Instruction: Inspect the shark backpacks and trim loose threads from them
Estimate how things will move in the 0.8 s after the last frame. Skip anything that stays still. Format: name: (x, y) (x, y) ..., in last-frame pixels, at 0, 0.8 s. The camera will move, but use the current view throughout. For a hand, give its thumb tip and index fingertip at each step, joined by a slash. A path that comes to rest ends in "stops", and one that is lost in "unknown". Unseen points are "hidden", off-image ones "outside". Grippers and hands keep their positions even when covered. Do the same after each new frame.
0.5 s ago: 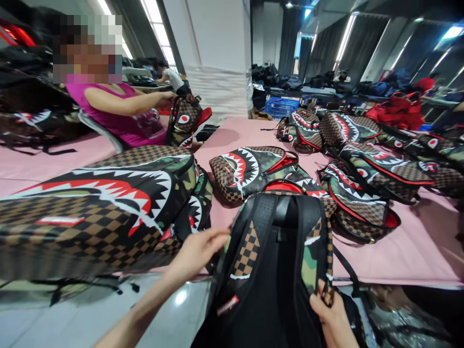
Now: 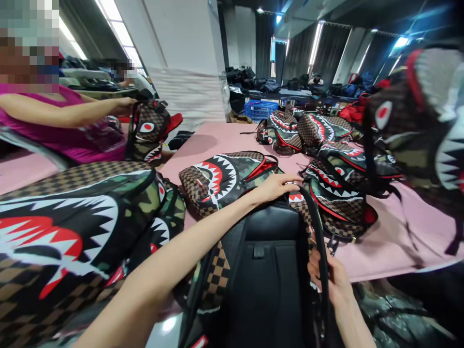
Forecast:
checkered shark backpack: (255, 280) (269, 311)
small thread snips: (329, 309) (360, 303)
left hand: (298, 187)/(302, 183) (308, 192)/(299, 196)
right hand: (319, 250)/(314, 243) (342, 298)/(327, 291)

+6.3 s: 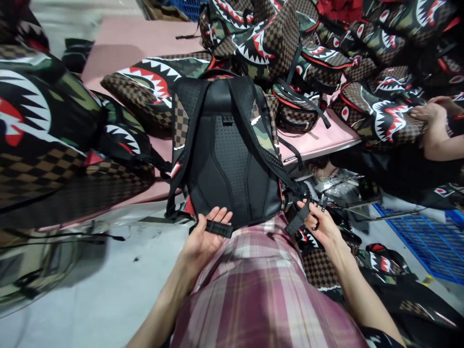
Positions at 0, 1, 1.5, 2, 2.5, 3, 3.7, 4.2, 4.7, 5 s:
checkered shark backpack: (228, 155) (242, 158) (265, 159) (251, 159) (248, 161) (236, 159) (239, 150) (240, 150) (228, 145) (221, 141)
small thread snips: (315, 206) (294, 214) (273, 238) (266, 246) (325, 202) (294, 188) (289, 190) (295, 196) (208, 163) (191, 154)
left hand: (200, 215)/(214, 208) (222, 205)/(224, 213) (245, 208)/(247, 233) (230, 211)/(232, 229) (205, 212)/(206, 229) (189, 212)/(190, 216) (217, 204)/(213, 208) (197, 180)/(204, 183) (178, 163)/(185, 158) (179, 164)/(186, 158)
right hand: (308, 204)/(305, 201) (281, 212)/(283, 214) (269, 236)/(266, 241) (265, 235)/(265, 241) (316, 200)/(314, 199) (285, 189)/(291, 184) (281, 187)/(285, 189) (293, 199)/(296, 199) (210, 165)/(211, 160) (196, 155)/(197, 151)

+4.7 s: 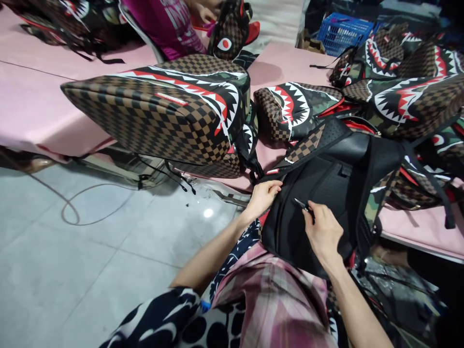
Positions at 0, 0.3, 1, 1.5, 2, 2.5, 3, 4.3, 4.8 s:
checkered shark backpack: (328, 198) (325, 193) (321, 193) (325, 194) (325, 193) (326, 195) (321, 202) (333, 219) (330, 217)
small thread snips: (304, 206) (295, 191) (290, 200) (301, 201) (294, 197) (307, 201) (343, 225) (360, 229) (366, 219)
left hand: (276, 187)/(282, 183) (278, 188)/(283, 185) (279, 190)/(284, 186) (290, 186)/(287, 187) (285, 188)/(286, 193) (268, 169)/(276, 184) (312, 162)/(322, 154) (345, 185)/(331, 187) (333, 188)/(329, 192)
right hand: (306, 210)/(307, 204) (300, 195)/(300, 190) (299, 203)/(298, 197) (307, 205)/(307, 199) (301, 201)/(299, 195) (308, 207)/(307, 201) (337, 220)/(331, 216) (359, 220)/(359, 227) (366, 196)/(357, 193)

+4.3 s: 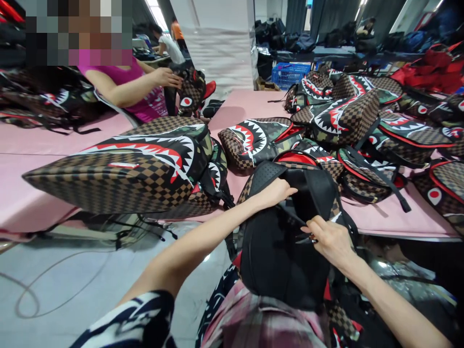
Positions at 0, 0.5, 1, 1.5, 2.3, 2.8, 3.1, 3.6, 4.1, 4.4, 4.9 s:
checkered shark backpack: (289, 232) (289, 230) (293, 230) (299, 232) (290, 237) (299, 202) (299, 200) (299, 238) (298, 240) (293, 239) (296, 243)
small thread snips: (310, 235) (315, 223) (318, 213) (315, 275) hidden hidden hidden hidden hidden hidden hidden
left hand: (293, 197)/(285, 201) (283, 203)/(283, 207) (290, 213)/(291, 208) (278, 253)/(290, 249) (280, 252)/(301, 248) unknown
right hand: (306, 227)/(311, 233) (314, 202)/(308, 201) (308, 217)/(312, 214) (321, 256)/(311, 254) (313, 246)/(314, 242) (309, 248)/(315, 250) (312, 242)/(313, 241) (314, 230)/(311, 229) (317, 236)/(314, 232) (314, 236)/(311, 231) (313, 234)/(311, 231)

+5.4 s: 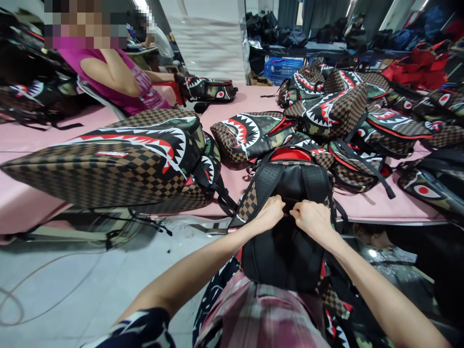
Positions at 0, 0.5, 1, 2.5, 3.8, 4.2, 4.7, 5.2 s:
checkered shark backpack: (286, 222) (285, 221) (286, 220) (296, 213) (294, 213) (294, 212) (294, 211) (291, 209)
small thread snips: hidden hidden hidden hidden hidden hidden (336, 198) (313, 199)
left hand: (282, 204)/(283, 209) (282, 204)/(283, 209) (285, 221)/(288, 220) (305, 199)/(310, 200) (290, 200)/(295, 204) (292, 198)/(297, 203) (284, 202)/(290, 198) (260, 152)/(265, 151)
right hand: (293, 210)/(295, 212) (293, 209)/(295, 213) (307, 216)/(303, 210) (333, 196)/(332, 185) (307, 192)/(306, 193) (309, 190)/(307, 194) (323, 193)/(318, 188) (316, 196)/(308, 194)

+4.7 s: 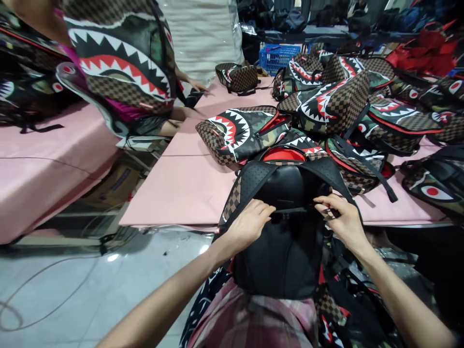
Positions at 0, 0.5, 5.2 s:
checkered shark backpack: (281, 227) (277, 227) (317, 244)
small thread snips: (330, 214) (304, 211) hidden
left hand: (270, 216)/(278, 210) (238, 161)/(246, 158) (251, 160)/(256, 163)
right hand: (315, 206)/(310, 200) (307, 207)/(299, 205) (357, 222)/(354, 212)

